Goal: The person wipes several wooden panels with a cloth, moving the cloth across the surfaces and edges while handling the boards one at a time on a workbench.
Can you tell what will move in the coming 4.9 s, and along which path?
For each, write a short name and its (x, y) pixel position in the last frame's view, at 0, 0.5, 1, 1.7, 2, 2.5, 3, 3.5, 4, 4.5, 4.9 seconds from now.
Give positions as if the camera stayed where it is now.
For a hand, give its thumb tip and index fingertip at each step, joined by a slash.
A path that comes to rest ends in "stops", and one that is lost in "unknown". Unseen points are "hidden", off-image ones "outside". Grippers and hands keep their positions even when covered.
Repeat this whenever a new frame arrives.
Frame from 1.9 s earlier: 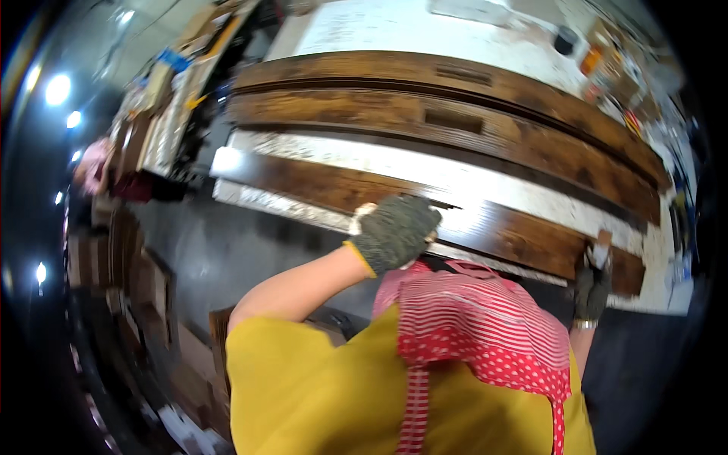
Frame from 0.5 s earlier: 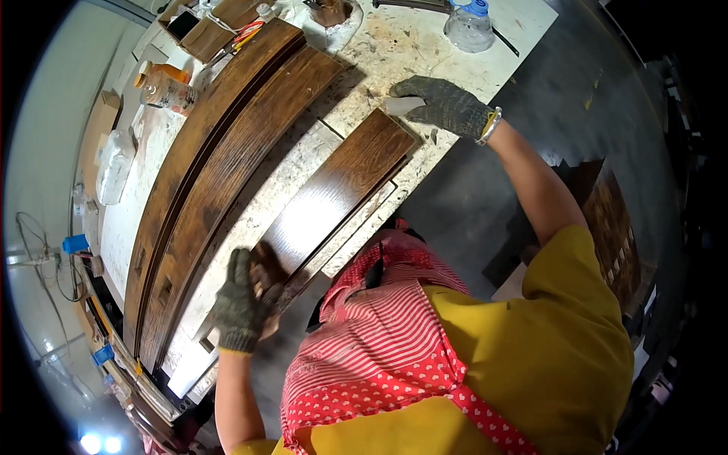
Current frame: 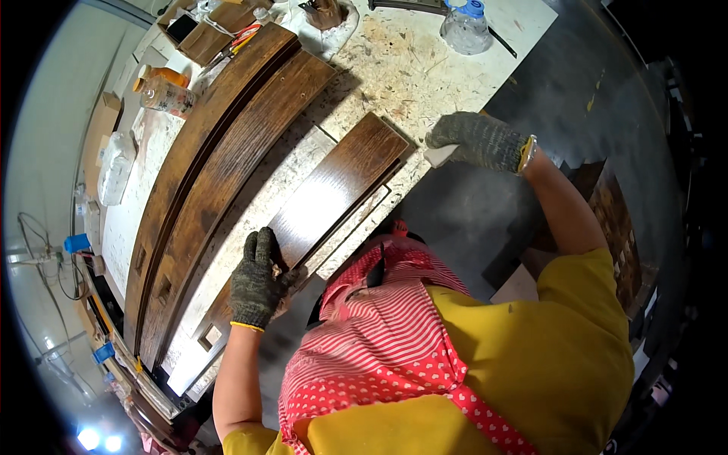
stained white cloth: (289, 282) (290, 283) (287, 282) (238, 316) (233, 323) (231, 324) (230, 328) (227, 327) (224, 320) (190, 234) (271, 50)
small sanding block: (441, 154) (412, 132) (417, 155) (314, 270) (365, 220) (285, 281) (341, 222) (402, 163) (463, 127) (407, 75) (392, 55)
left hand: (299, 270)/(265, 231) (301, 269)/(265, 232) (301, 267)/(268, 230) (232, 293)/(223, 281) (225, 298)/(217, 284) (225, 301)/(219, 293) (224, 304)/(219, 297) (220, 307)/(215, 297) (217, 305)/(213, 297) (178, 193)/(175, 184) (296, 13)/(278, 19)
right hand: (442, 153)/(429, 134) (419, 138)/(408, 116) (411, 168)/(418, 142) (326, 276)/(319, 253) (358, 231)/(362, 211) (303, 287)/(291, 272) (344, 234)/(343, 208) (411, 176)/(406, 153) (454, 136)/(452, 122) (428, 72)/(407, 72) (408, 51)/(395, 54)

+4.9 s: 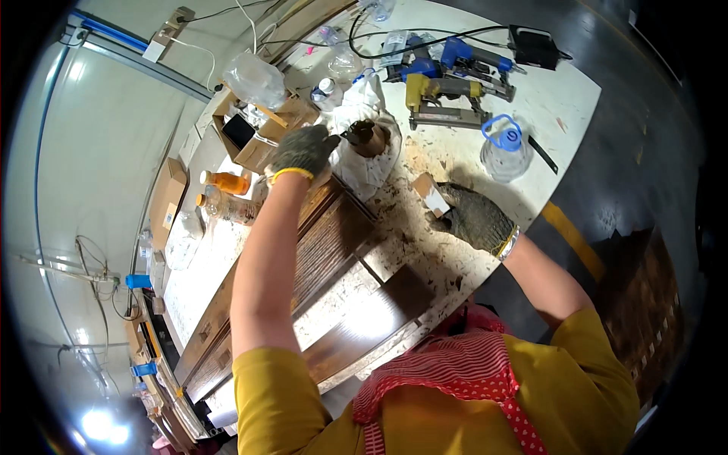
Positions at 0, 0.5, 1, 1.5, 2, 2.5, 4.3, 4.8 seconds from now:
stained white cloth: (320, 179) (320, 169) (311, 191) (322, 196) (330, 191) (337, 186) (290, 333) (264, 399)
small sanding block: (430, 195) (396, 155) (363, 138) (369, 140) (369, 145) (379, 117) (466, 267) (433, 306)
thin scraper blade: hidden (347, 132) (332, 140) (327, 142) (334, 139) (338, 135) hidden hidden
left hand: (339, 141)/(324, 142) (330, 134)/(328, 136) (317, 159)/(320, 155) (323, 168)/(325, 161) (327, 160)/(329, 152) (333, 139)/(328, 144) (281, 299)/(280, 291) (257, 379)/(254, 374)
right hand: (445, 190)/(433, 192) (408, 148)/(400, 155) (372, 124)/(368, 126) (379, 131)/(367, 132) (379, 135)/(374, 133) (378, 121)/(376, 118) (466, 282)/(464, 259) (436, 317)/(440, 299)

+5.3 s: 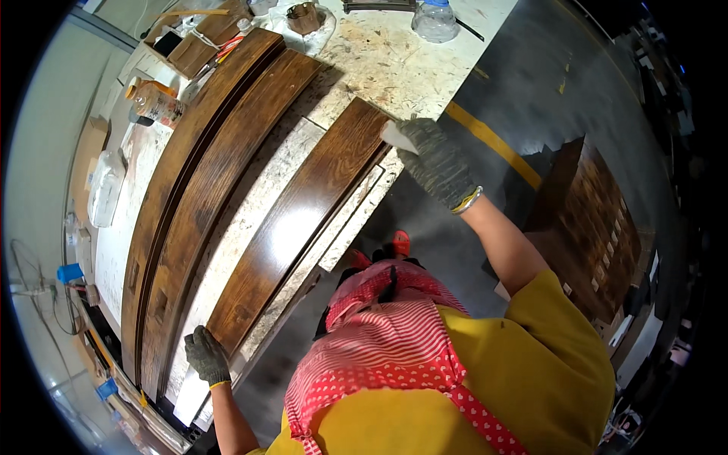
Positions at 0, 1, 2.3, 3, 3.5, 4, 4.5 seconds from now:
stained white cloth: (231, 364) (219, 351) (211, 391) (196, 411) (196, 408) (196, 409) (187, 416)
small sanding block: (397, 138) (293, 288) (258, 319) (222, 380) (215, 391) (210, 401) (207, 403)
left hand: (204, 333)/(202, 331) (195, 335)/(188, 327) (187, 376)/(183, 371) (181, 396)/(177, 391) (180, 395)/(176, 390) (181, 395)/(176, 389) (181, 402)/(176, 395)
right hand: (410, 146)/(408, 121) (311, 282)/(302, 269) (263, 327)/(255, 318) (231, 384)/(225, 374) (224, 394)/(216, 386) (218, 403)/(209, 397) (214, 403)/(207, 397)

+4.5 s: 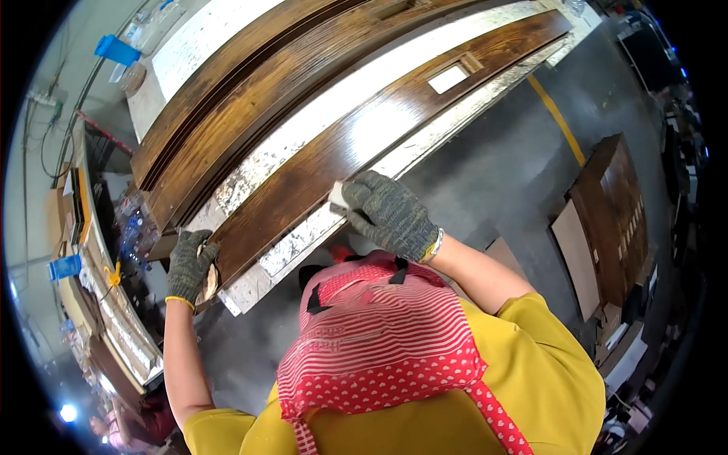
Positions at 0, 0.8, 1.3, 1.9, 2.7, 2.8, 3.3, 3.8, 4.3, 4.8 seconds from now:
stained white cloth: (209, 283) (208, 281) (188, 302) (185, 290) (192, 286) (192, 289) (186, 286) (181, 291) (263, 320) (248, 331)
small sanding block: (339, 196) (337, 189) (294, 225) (224, 298) (217, 291) (233, 278) (295, 229) (379, 166) (320, 133) (208, 295)
left hand: (213, 249)/(207, 236) (216, 245)/(209, 232) (195, 270)/(192, 253) (200, 267)/(196, 248) (201, 264)/(199, 244) (202, 266)/(200, 246) (200, 264)/(198, 245) (199, 268)/(195, 250) (250, 284)/(235, 263) (268, 286)/(251, 266)
right hand: (361, 194)/(360, 172) (354, 205)/(341, 184) (303, 241)/(299, 221) (240, 312)/(228, 299) (236, 300)/(221, 288) (250, 292)/(234, 280) (286, 247)/(284, 233) (379, 180)/(387, 165) (334, 143)/(324, 123) (214, 283)/(208, 288)

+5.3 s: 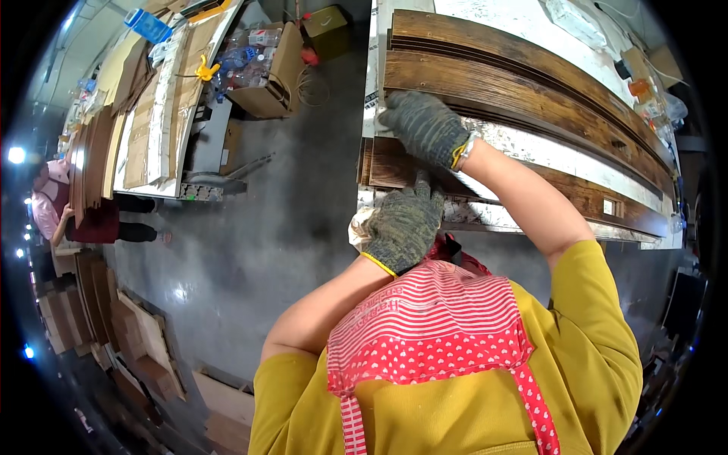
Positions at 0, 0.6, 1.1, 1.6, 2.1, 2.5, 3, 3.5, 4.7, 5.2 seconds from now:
stained white cloth: (362, 227) (359, 220) (348, 212) (435, 224) (479, 195) (479, 191) (521, 197) (561, 206) (621, 223) (624, 222)
small sanding block: (382, 118) (397, 136) (479, 146) (575, 170) (613, 187) (634, 200) (636, 197) (634, 198) (651, 204) (661, 208)
left hand: (432, 216)/(433, 197) (434, 223)/(429, 211) (421, 217)/(424, 193) (465, 197)/(459, 184) (508, 174)/(493, 167) (505, 179)/(492, 170) (540, 185)/(532, 177) (571, 193)/(564, 183) (625, 215)/(624, 209) (626, 219)/(621, 210)
right hand: (397, 136)/(385, 130) (412, 147)/(409, 136) (485, 156)/(486, 151) (572, 181)/(571, 179) (606, 197)/(607, 191) (628, 202)/(628, 199) (633, 202)/(633, 201) (634, 206)/(633, 204) (649, 211)/(646, 209) (658, 212)/(658, 214)

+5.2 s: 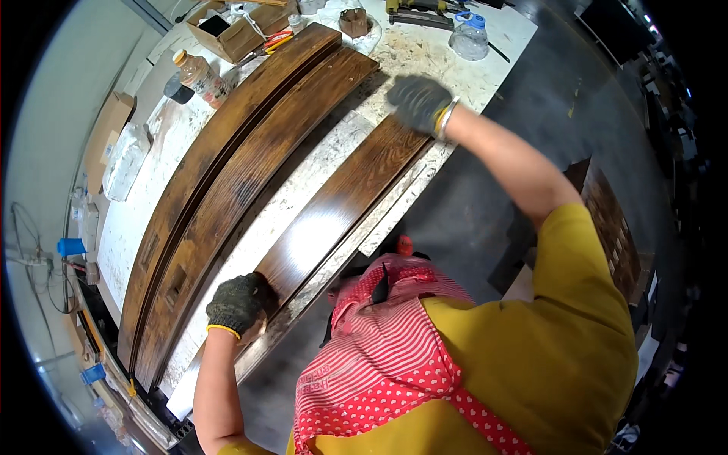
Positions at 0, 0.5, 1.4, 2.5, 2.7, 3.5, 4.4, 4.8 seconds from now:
stained white cloth: (255, 326) (252, 325) (396, 138) (446, 178) (419, 150) (294, 295) (275, 303) (267, 316)
small sanding block: (391, 93) (418, 79) (393, 62) (361, 102) (356, 106) (364, 109) (345, 136) (296, 168)
left hand: (270, 300)/(263, 293) (262, 303)/(266, 293) (371, 113)/(356, 99) (441, 181)/(441, 154) (414, 157)/(407, 133) (290, 281)/(273, 271) (265, 304)/(254, 306) (259, 312)/(246, 314)
right hand: (391, 109)/(400, 106) (413, 88)/(416, 87) (404, 63)/(391, 58) (376, 106)/(358, 94) (379, 114)/(362, 97) (372, 106)/(359, 102) (354, 139)/(345, 129) (302, 170)/(296, 156)

